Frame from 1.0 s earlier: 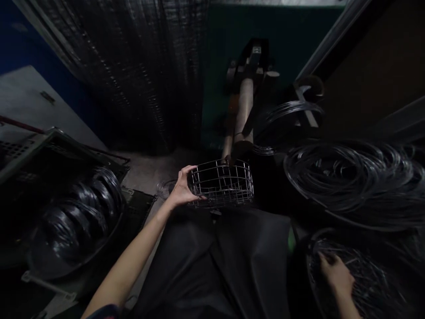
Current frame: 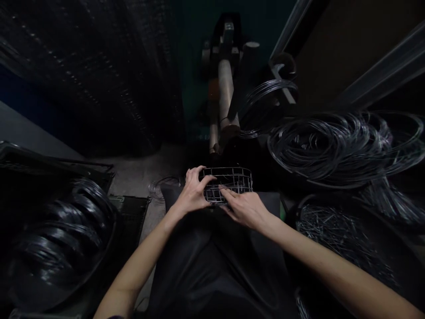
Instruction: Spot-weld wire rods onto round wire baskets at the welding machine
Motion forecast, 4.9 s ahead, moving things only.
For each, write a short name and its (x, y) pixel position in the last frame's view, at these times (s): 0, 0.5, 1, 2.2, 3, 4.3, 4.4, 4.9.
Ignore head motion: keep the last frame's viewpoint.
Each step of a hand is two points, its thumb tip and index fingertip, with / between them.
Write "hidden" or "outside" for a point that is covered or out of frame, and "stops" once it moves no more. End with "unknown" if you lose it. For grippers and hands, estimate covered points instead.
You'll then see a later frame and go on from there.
round wire basket: (226, 185) (228, 188) (225, 190) (227, 170) (225, 166) (216, 157) (216, 156) (213, 163)
short wire rods: (224, 189) (226, 191) hidden (224, 175) (222, 170) (232, 147) (254, 143) (242, 169)
left hand: (216, 201)/(215, 179) (217, 200)/(218, 180) (215, 203)/(212, 182) (216, 185)/(213, 163) (211, 181)/(212, 158) (210, 160)/(208, 133) (206, 165)/(202, 130) (200, 173)/(185, 139)
right hand: (223, 204)/(220, 187) (238, 203)/(220, 190) (276, 228)/(274, 231) (231, 184)/(223, 177) (234, 179)/(219, 174) (235, 146)/(232, 148) (258, 143)/(246, 150) (235, 175)/(231, 173)

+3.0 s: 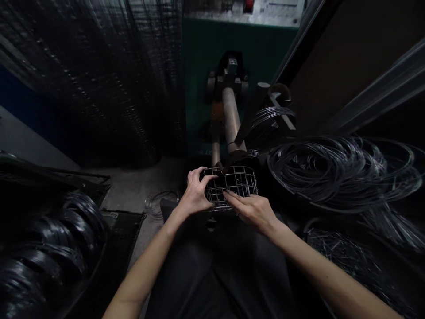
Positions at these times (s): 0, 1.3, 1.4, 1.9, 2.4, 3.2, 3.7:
round wire basket: (229, 187) (220, 177) (220, 175) (218, 183) (227, 190) stops
short wire rods: (226, 191) (236, 168) (259, 166) (248, 193) (223, 190) stops
left hand: (215, 202)/(216, 177) (213, 179)/(212, 152) (210, 184)/(206, 149) (203, 193)/(189, 157) (215, 207)/(215, 177) (218, 204)/(218, 176) (219, 207)/(216, 173)
right hand: (239, 201)/(223, 195) (240, 167)/(236, 169) (265, 167)/(251, 171) (241, 199)/(236, 195) (224, 200)/(219, 188) (234, 201)/(222, 190) (235, 199)/(221, 188)

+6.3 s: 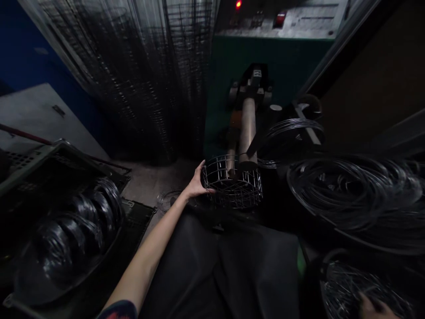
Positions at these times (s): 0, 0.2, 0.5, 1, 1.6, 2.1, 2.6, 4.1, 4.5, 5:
round wire basket: (232, 183) (230, 184) (227, 201) (234, 211) (235, 199) (232, 199) (230, 191) (224, 202) (225, 203) (227, 195)
left hand: (215, 193)/(204, 161) (216, 195)/(201, 162) (216, 215)/(208, 181) (226, 227)/(229, 200) (227, 211)/(229, 185) (224, 208)/(226, 181) (227, 195)/(227, 169) (221, 215)/(225, 191) (222, 216)/(227, 192) (226, 212)/(230, 184)

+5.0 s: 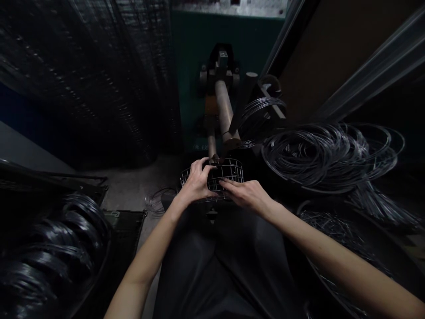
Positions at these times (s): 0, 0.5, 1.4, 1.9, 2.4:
round wire basket: (214, 180) (215, 181) (212, 169) (208, 166) (212, 163)
left hand: (217, 196)/(216, 169) (216, 191)/(214, 169) (215, 170)/(213, 146) (197, 147)/(199, 146) (206, 159)/(206, 160)
right hand: (228, 190)/(219, 181) (227, 188)/(218, 180) (227, 162)/(226, 161) (228, 142)/(225, 145) (228, 138)/(225, 141)

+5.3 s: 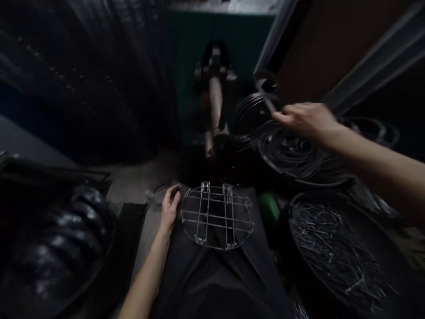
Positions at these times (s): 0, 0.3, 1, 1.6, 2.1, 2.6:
round wire basket: (217, 216) (217, 216) (217, 216) (217, 216) (234, 225) (239, 222)
oval wire grid: hidden hidden (214, 212) (220, 216) (241, 223) (245, 221)
left hand: (178, 193)/(179, 187) (179, 187)/(187, 178) (187, 192)/(189, 186) (172, 197)/(175, 192) (185, 223)/(175, 213) (186, 287)/(179, 280)

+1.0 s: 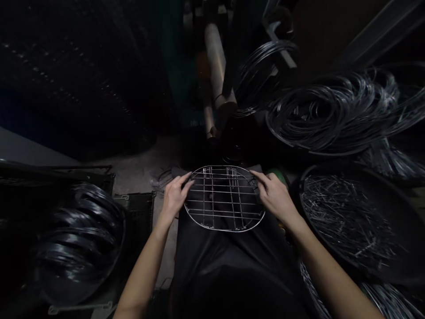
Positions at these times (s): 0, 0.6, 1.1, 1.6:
round wire basket: (222, 200) (222, 200) (245, 207) (250, 204)
oval wire grid: (224, 198) (230, 200) (252, 205) (257, 203)
left hand: (192, 179)/(193, 172) (176, 186)/(179, 180) (193, 211)/(181, 202) (201, 273)/(194, 265)
right hand: (259, 181)/(251, 172) (265, 189)/(257, 176) (297, 203)/(287, 185) (303, 205)/(293, 187)

